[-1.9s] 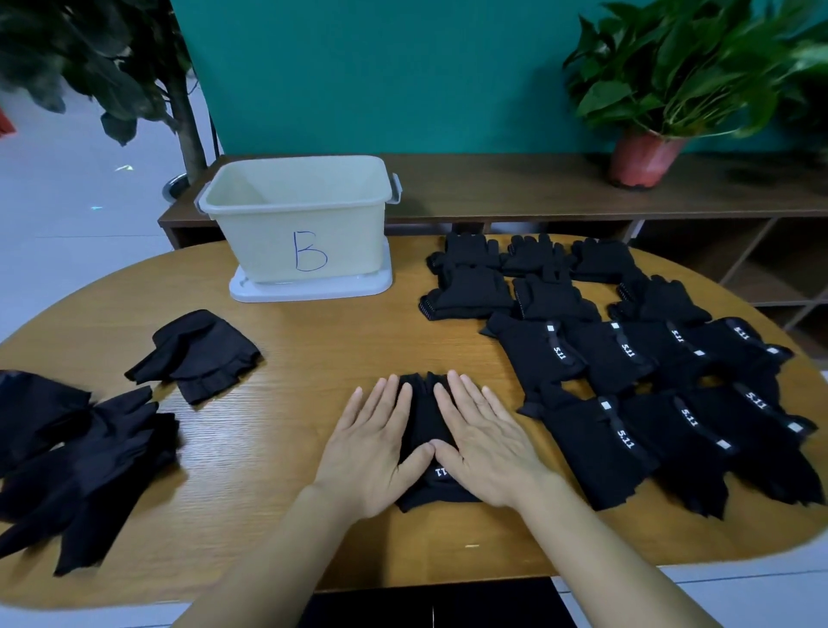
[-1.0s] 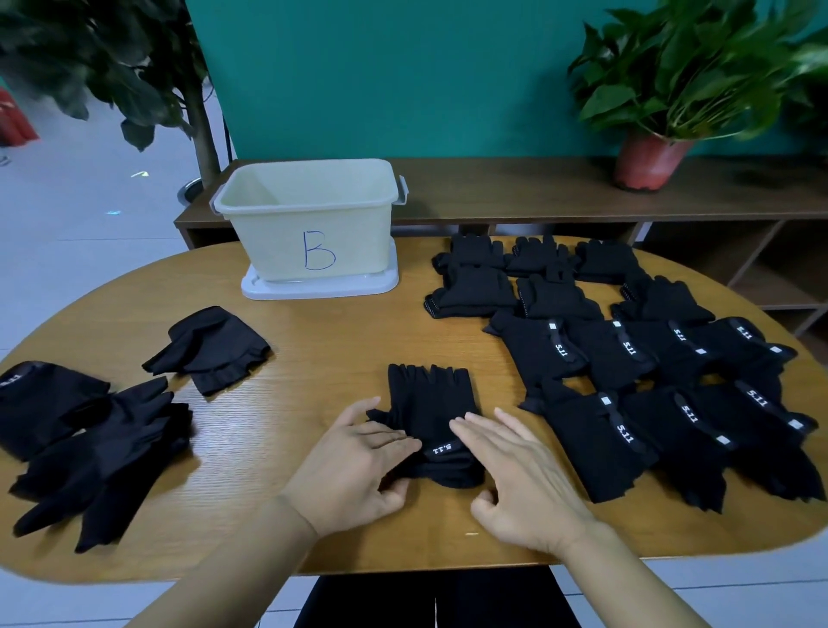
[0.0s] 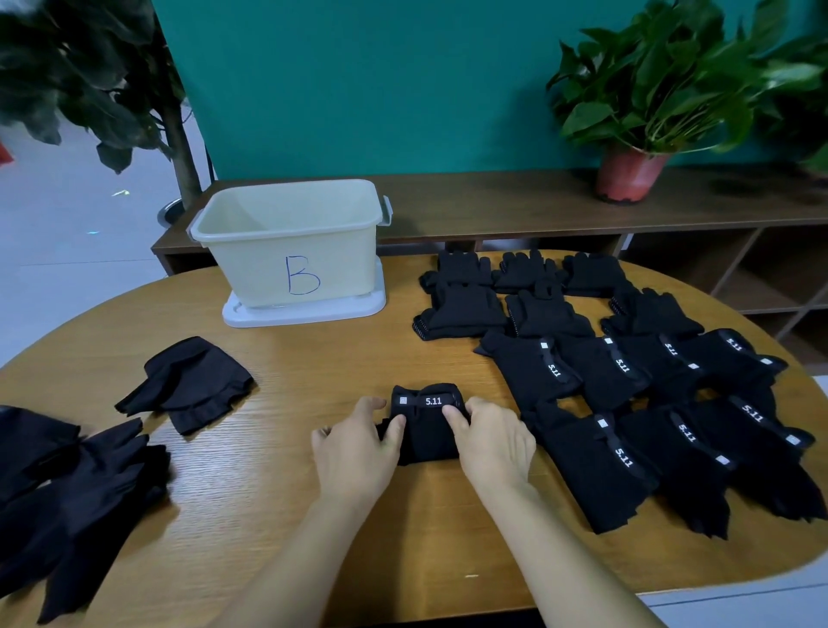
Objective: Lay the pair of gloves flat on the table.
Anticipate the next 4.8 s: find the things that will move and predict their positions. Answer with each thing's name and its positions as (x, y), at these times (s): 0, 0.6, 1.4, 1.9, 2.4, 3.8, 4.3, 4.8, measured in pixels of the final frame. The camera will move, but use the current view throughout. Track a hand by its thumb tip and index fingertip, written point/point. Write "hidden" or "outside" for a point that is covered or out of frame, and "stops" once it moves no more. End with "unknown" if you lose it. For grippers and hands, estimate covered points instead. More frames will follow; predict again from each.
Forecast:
pair of black fingerless gloves: (426, 423) (417, 418) (448, 386) (461, 370) (470, 361) (466, 371) stops
black fingerless glove: (192, 383) (192, 383) (192, 383) (192, 383) (192, 383) (247, 371) (334, 367) (341, 377)
black fingerless glove: (78, 486) (78, 486) (78, 486) (78, 486) (78, 486) (133, 440) (229, 407) (222, 418)
black fingerless glove: (93, 541) (93, 541) (93, 541) (93, 541) (93, 541) (86, 510) (173, 460) (146, 466)
left hand: (396, 403)/(380, 388) (435, 470)/(416, 446) (452, 401)/(441, 356) (456, 370)/(450, 337) (463, 391)/(456, 352) (157, 438)/(136, 392) (268, 402)/(255, 356) (303, 338)/(293, 352)
right hand: (451, 398)/(469, 424) (462, 450)/(443, 414) (476, 448)/(465, 415) (486, 435)/(477, 392) (499, 437)/(488, 399) (248, 416)/(253, 392) (346, 403)/(340, 384) (346, 331)/(350, 325)

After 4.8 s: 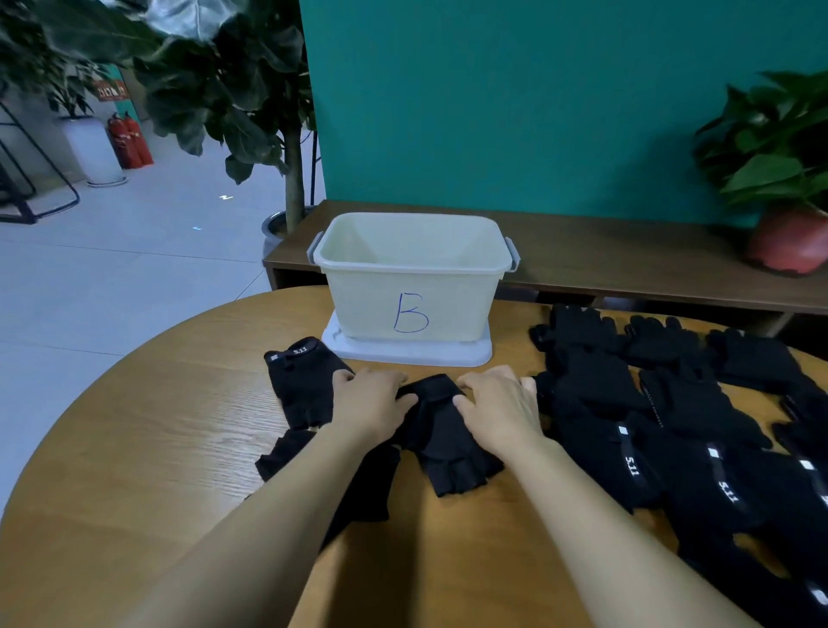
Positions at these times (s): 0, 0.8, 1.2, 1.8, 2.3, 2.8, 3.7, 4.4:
black fingerless glove: (440, 434) (459, 389) (506, 396) (506, 448) (494, 413) (477, 528) (473, 557) (473, 563)
left hand: (408, 385)/(395, 398) (431, 348)/(433, 335) (473, 382)/(482, 342) (506, 400)/(526, 391) (470, 400)/(482, 396) outside/(465, 602) outside/(453, 515) (285, 443)/(295, 411)
right hand: (457, 386)/(459, 378) (467, 351)/(468, 357) (537, 348)/(535, 367) (580, 428)/(604, 362) (542, 398)/(535, 401) outside/(536, 626) outside/(507, 532) (438, 448)/(430, 412)

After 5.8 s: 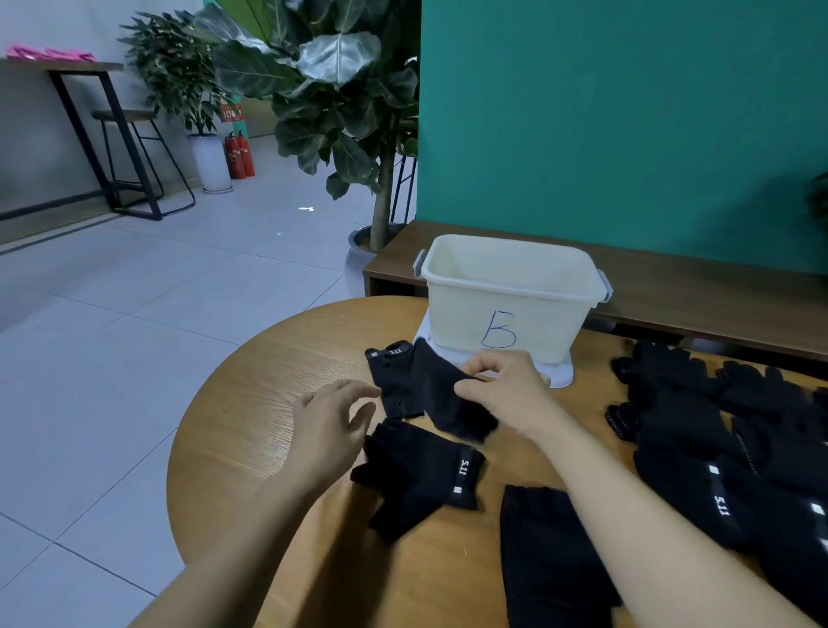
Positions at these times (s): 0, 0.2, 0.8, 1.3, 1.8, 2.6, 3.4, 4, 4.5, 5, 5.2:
black fingerless glove: (449, 392) (474, 374) (630, 483) (627, 464) (597, 449) (559, 554) (564, 571) (558, 577) (546, 603) (558, 580) (569, 595)
left hand: (369, 403)/(382, 395) (431, 385)/(423, 356) (581, 422)/(587, 419) (593, 440)/(607, 420) (560, 428)/(571, 424) (511, 617)/(541, 599) outside/(531, 577) outside/(531, 616) (545, 557)/(538, 493) (563, 600)/(518, 491) (545, 584)/(512, 493)
right hand: (450, 386)/(451, 377) (504, 367)/(510, 364) (646, 420)/(630, 434) (640, 441)/(639, 431) (615, 420)/(614, 427) outside/(599, 597) outside/(590, 615) outside (563, 574)/(545, 508) (555, 597)/(591, 510) (621, 598)/(629, 517)

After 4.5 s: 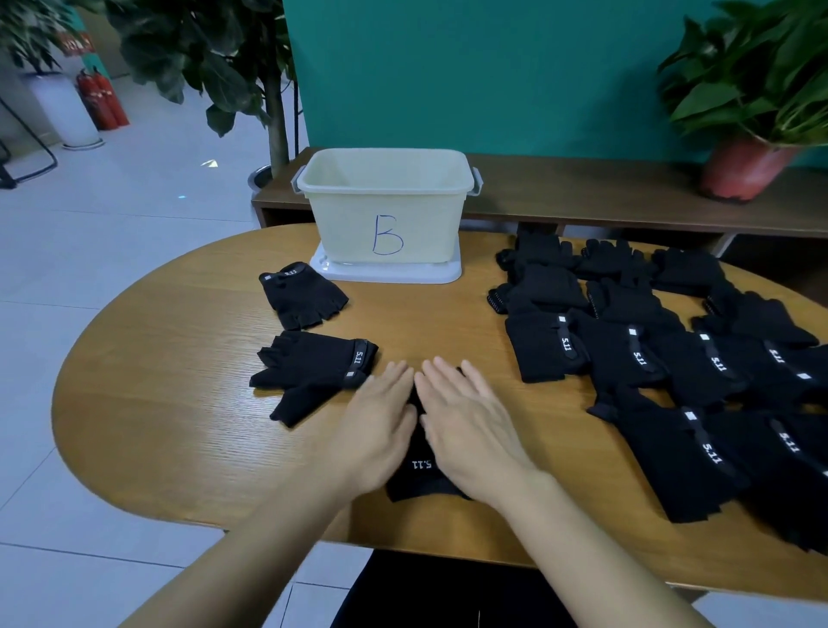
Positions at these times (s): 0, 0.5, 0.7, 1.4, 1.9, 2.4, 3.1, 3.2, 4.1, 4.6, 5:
black fingerless glove: (422, 489) (422, 489) (422, 489) (436, 475) (441, 398) (444, 395) (511, 434) (540, 442) (587, 441) stops
black fingerless glove: (418, 434) (431, 419) (432, 421) (437, 422) (440, 388) (442, 387) (506, 424) (537, 431) (588, 429) stops
left hand: (415, 400)/(414, 359) (428, 427)/(401, 363) (403, 411)/(390, 362) (422, 473)/(427, 448) (421, 380)/(403, 353) (413, 388)/(405, 359) (499, 442)/(500, 395) (530, 450)/(534, 403) (575, 421)/(584, 387) (435, 395)/(443, 354) (297, 365)/(312, 345)
right hand: (425, 407)/(419, 368) (425, 429)/(463, 366) (467, 411)/(484, 359) (467, 463)/(453, 414) (471, 377)/(473, 378) (482, 385)/(498, 358) (517, 452)/(518, 439) (542, 461)/(547, 448) (602, 456)/(606, 438) (511, 408)/(508, 400) (373, 357)/(379, 355)

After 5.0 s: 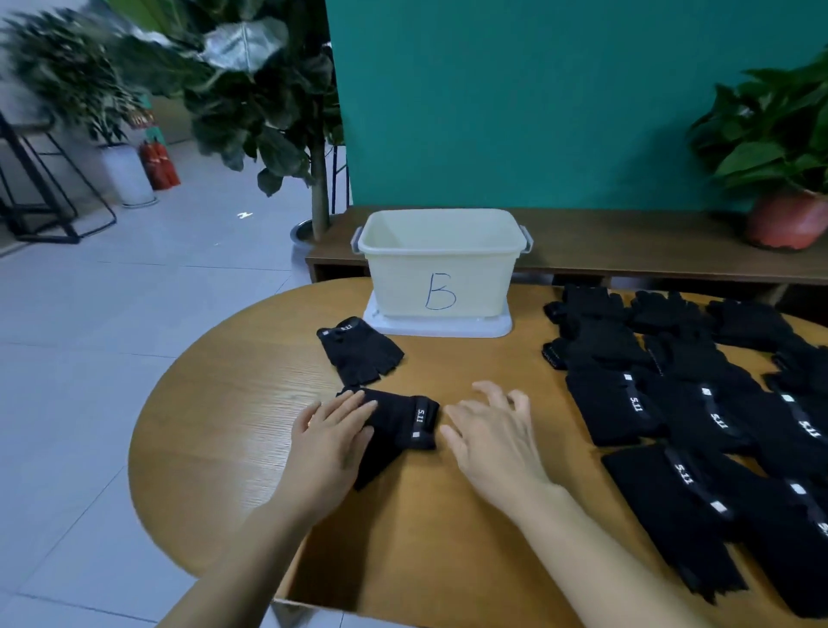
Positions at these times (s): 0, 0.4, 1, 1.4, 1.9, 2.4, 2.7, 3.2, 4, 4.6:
black fingerless glove: (386, 423) (396, 431) (433, 376) (480, 366) (478, 457) (472, 464) (471, 469) stops
black fingerless glove: (360, 351) (360, 351) (360, 351) (360, 351) (360, 351) (360, 351) (360, 351) (360, 351) (355, 354) (361, 383)
left hand: (368, 425)/(376, 402) (388, 408)/(396, 388) (416, 349)/(423, 347) (466, 342)/(470, 336) (452, 524)/(459, 502) (484, 477)/(463, 415) (479, 483)/(452, 423) (389, 402)/(378, 362) (345, 365)/(346, 362) (327, 381)/(347, 375)
right hand: (442, 418)/(445, 415) (409, 401)/(422, 391) (447, 368)/(450, 361) (505, 352)/(510, 354) (539, 481)/(519, 480) (498, 471)/(476, 429) (498, 473)/(480, 423) (467, 394)/(465, 363) (382, 363)/(377, 355) (359, 407)/(362, 398)

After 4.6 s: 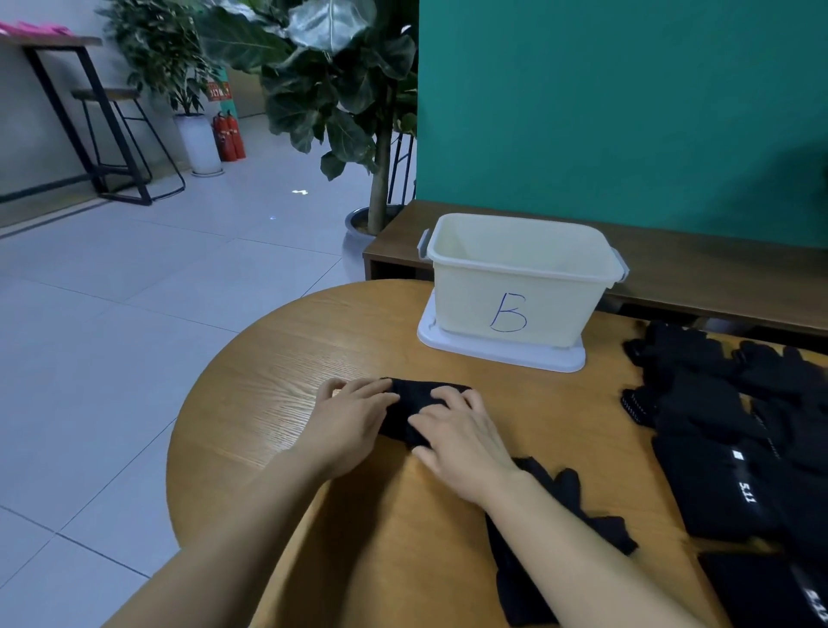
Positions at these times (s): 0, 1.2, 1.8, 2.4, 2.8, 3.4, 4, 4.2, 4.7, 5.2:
black fingerless glove: (414, 407) (645, 458) (664, 468) (658, 453) (577, 395) (592, 453) (579, 543) (579, 548) (566, 550) (568, 552)
left hand: (381, 405)/(399, 395) (557, 400)/(553, 395) (591, 375)/(590, 387) (593, 385)/(585, 393) (532, 366)/(530, 374) (529, 434)/(531, 434) (506, 571)/(520, 558) (503, 568)/(518, 557) (486, 584)/(506, 568) (552, 548)/(520, 466)
right hand: (412, 437)/(414, 426) (621, 382)/(652, 411) (645, 436)/(618, 397) (640, 426)/(617, 394) (589, 389)/(569, 373) (594, 444)/(574, 421) (610, 532)/(596, 535) (610, 533)/(598, 543) (599, 561)/(583, 544) (532, 536)/(529, 465)

